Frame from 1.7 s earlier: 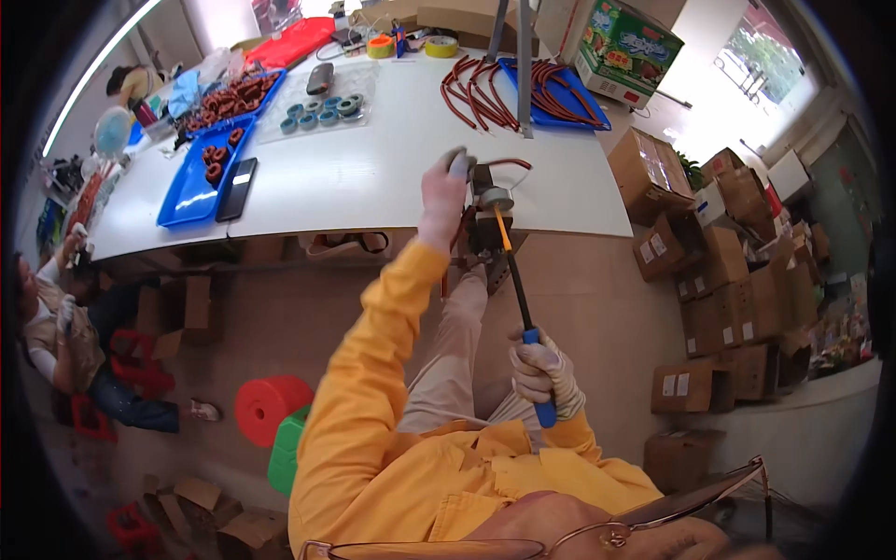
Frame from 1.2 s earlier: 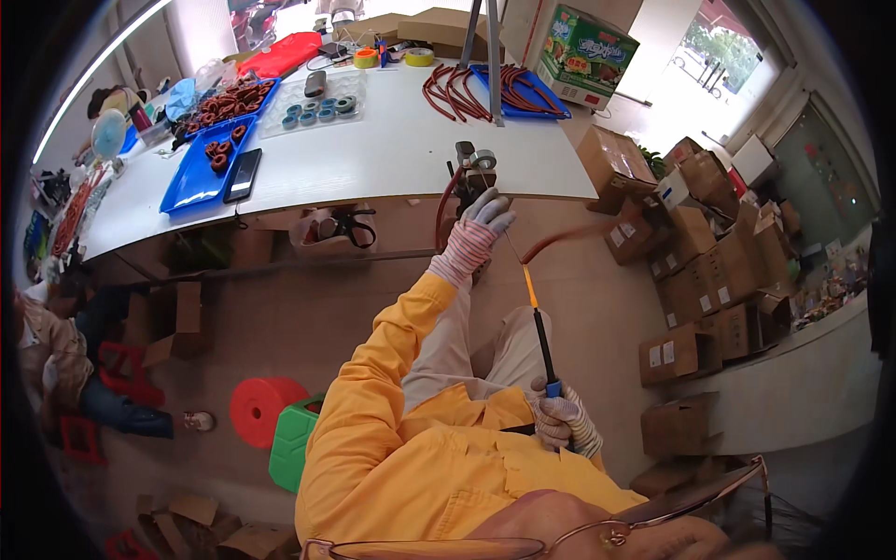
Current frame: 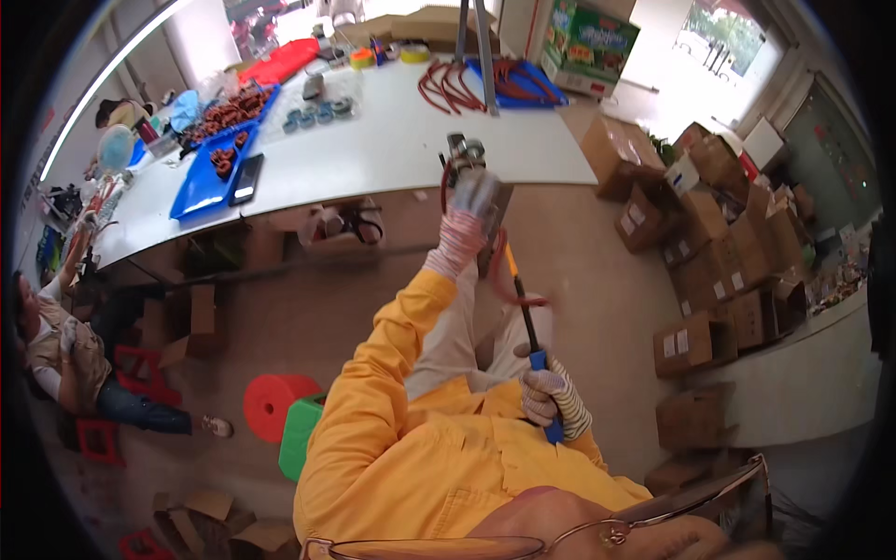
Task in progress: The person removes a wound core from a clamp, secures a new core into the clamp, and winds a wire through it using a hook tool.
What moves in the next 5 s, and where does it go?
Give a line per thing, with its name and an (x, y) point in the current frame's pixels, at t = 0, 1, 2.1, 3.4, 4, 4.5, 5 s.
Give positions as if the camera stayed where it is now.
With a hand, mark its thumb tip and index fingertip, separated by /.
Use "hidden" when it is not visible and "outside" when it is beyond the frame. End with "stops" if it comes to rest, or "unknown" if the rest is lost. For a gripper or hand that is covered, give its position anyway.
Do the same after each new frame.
hook tool with blue handle and orange tip: (532, 339) (513, 223) (530, 264) (517, 325) (509, 189) (528, 315) (555, 296)
copper wire with red sleeved ends: (498, 273) (468, 115) (363, 136) (491, 234) (434, 112) (502, 219) (387, 155)
left hand: (481, 201)/(483, 180) (481, 116)/(484, 121) (381, 127)/(386, 113) (471, 204)/(482, 181) (469, 107)/(481, 110) (452, 177)/(448, 160) (434, 153)/(435, 133)
right hand: (529, 379)/(516, 355) (526, 242)/(523, 245) (526, 301)/(527, 299) (504, 348)/(510, 341) (524, 215)/(517, 220) (529, 353)/(528, 356) (533, 329)/(533, 325)

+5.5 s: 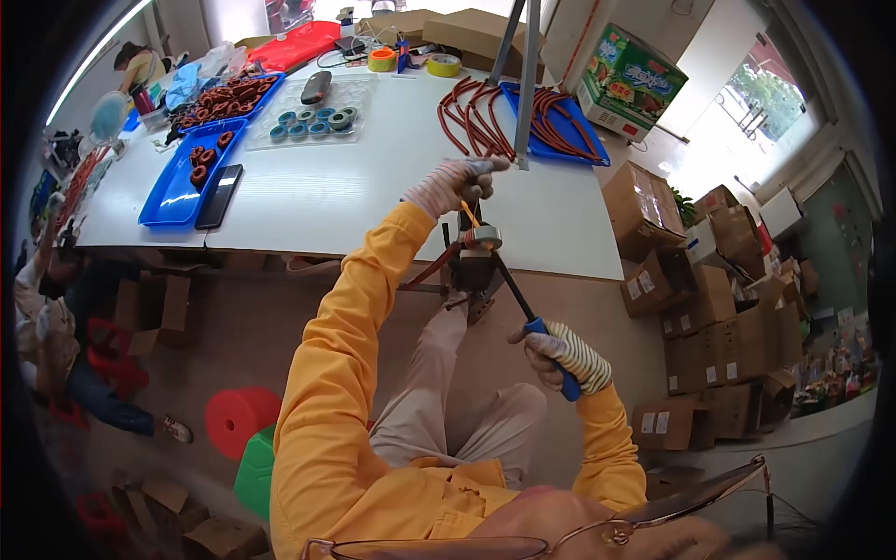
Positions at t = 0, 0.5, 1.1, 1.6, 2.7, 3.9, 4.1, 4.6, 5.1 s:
hook tool with blue handle and orange tip: (524, 302) (508, 411) (511, 474) (523, 351) (559, 424) (509, 448) (457, 466) (575, 464) (534, 459)
copper wire with red sleeved ends: (469, 182) (492, 239) (518, 350) (473, 174) (362, 200) (531, 373) (503, 377) (514, 336) (480, 234)
left hand: (490, 162)/(502, 164) (427, 248)/(437, 222) (483, 288)/(515, 278) (474, 168)/(480, 149) (453, 216)/(464, 184) (471, 289)/(499, 272) (471, 298)/(502, 288) (519, 296)/(515, 296) (503, 263)/(519, 249)
right hand: (530, 338)/(515, 342) (496, 444)/(493, 442) (492, 510)/(492, 497) (523, 386)/(511, 379) (519, 458)/(522, 444) (487, 476)/(488, 467) (472, 523)/(468, 505) (531, 507)/(537, 498) (510, 499)/(527, 467)

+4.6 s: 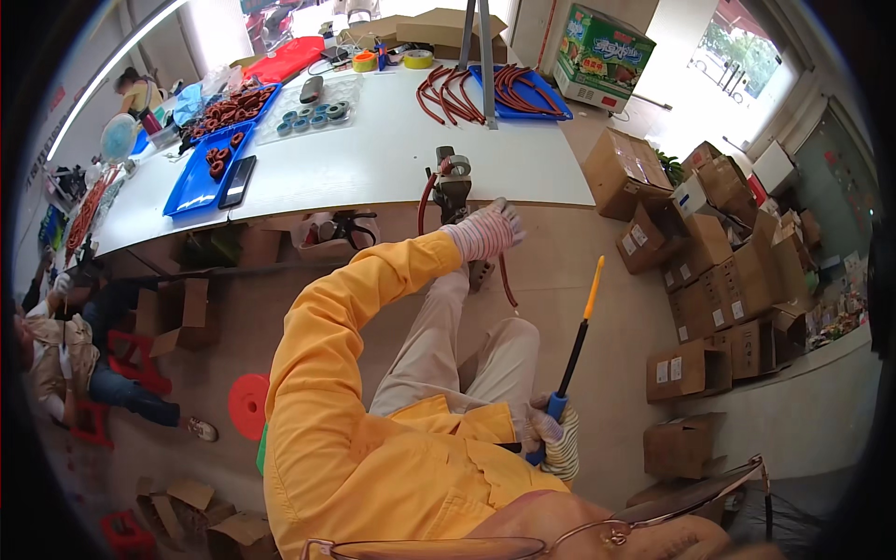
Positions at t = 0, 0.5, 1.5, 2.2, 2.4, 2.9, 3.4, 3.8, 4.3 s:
hook tool with blue handle and orange tip: (571, 361) (529, 356) (471, 254) (521, 319) (498, 281) (472, 277) (519, 321) (484, 259) (487, 324)
copper wire with red sleeved ends: (503, 266) (448, 158) (450, 152) (493, 196) (447, 64) (478, 145) (431, 245) (490, 86) (465, 202)
left hand: (502, 229)/(498, 230) (469, 176)/(482, 168) (458, 116)/(465, 130) (452, 142)/(467, 124) (452, 114)/(461, 98) (415, 149)/(414, 139) (448, 156)/(474, 142) (465, 124)/(474, 117) (416, 157)/(418, 138)
right hand: (535, 411)/(541, 404) (512, 399)/(525, 368) (467, 276)/(476, 289) (505, 353)/(507, 353) (491, 310)/(498, 316) (465, 314)/(472, 325) (496, 357)/(499, 359) (477, 286)/(483, 293) (483, 362)/(482, 370)

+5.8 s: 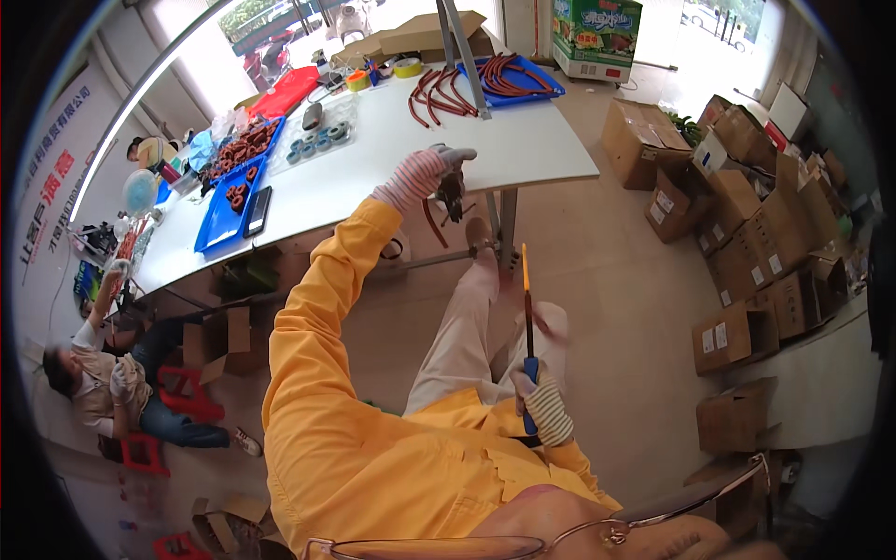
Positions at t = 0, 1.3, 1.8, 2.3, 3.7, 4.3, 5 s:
hook tool with blue handle and orange tip: (529, 340) (492, 294) (472, 245) (472, 235) (459, 225) (506, 352) (472, 273)
copper wire with red sleeved ends: (515, 277) (528, 168) (446, 135) (471, 112) (462, 113) (511, 283) (449, 124)
left hand: (455, 166)/(475, 153) (460, 141)/(477, 121) (444, 142)/(449, 130) (449, 139)/(454, 131) (452, 144)/(459, 134) (453, 180)/(484, 172) (414, 150)/(413, 138)
right hand: (513, 373)/(516, 369) (489, 326)/(493, 330) (470, 256)/(473, 267) (463, 254)/(476, 262) (453, 253)/(456, 260) (501, 392)/(507, 391) (470, 297)/(473, 306)

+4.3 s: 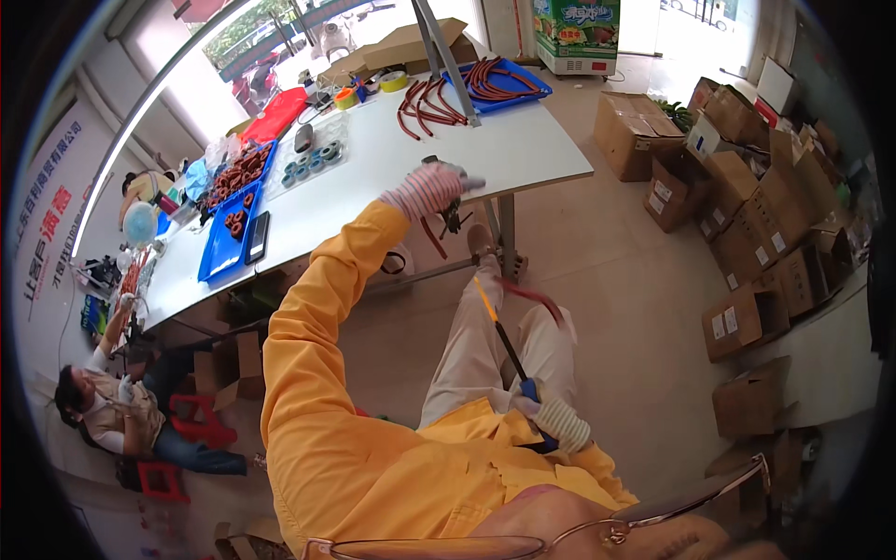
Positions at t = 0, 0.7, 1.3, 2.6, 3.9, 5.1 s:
hook tool with blue handle and orange tip: (515, 360) (474, 284) (493, 299) (553, 349) (475, 286) (460, 257)
copper wire with red sleeved ends: (515, 290) (438, 137) (494, 132) (456, 264) (404, 171) (472, 122)
left hand: (448, 192)/(478, 181) (407, 164)/(404, 152) (468, 137)/(474, 128) (441, 234)/(447, 234) (387, 159)/(378, 165) (441, 141)/(446, 142)
right hand: (513, 399)/(519, 398) (474, 308)/(478, 318) (489, 334)/(495, 336) (539, 390)/(538, 385) (478, 307)/(488, 325) (455, 276)/(459, 288)

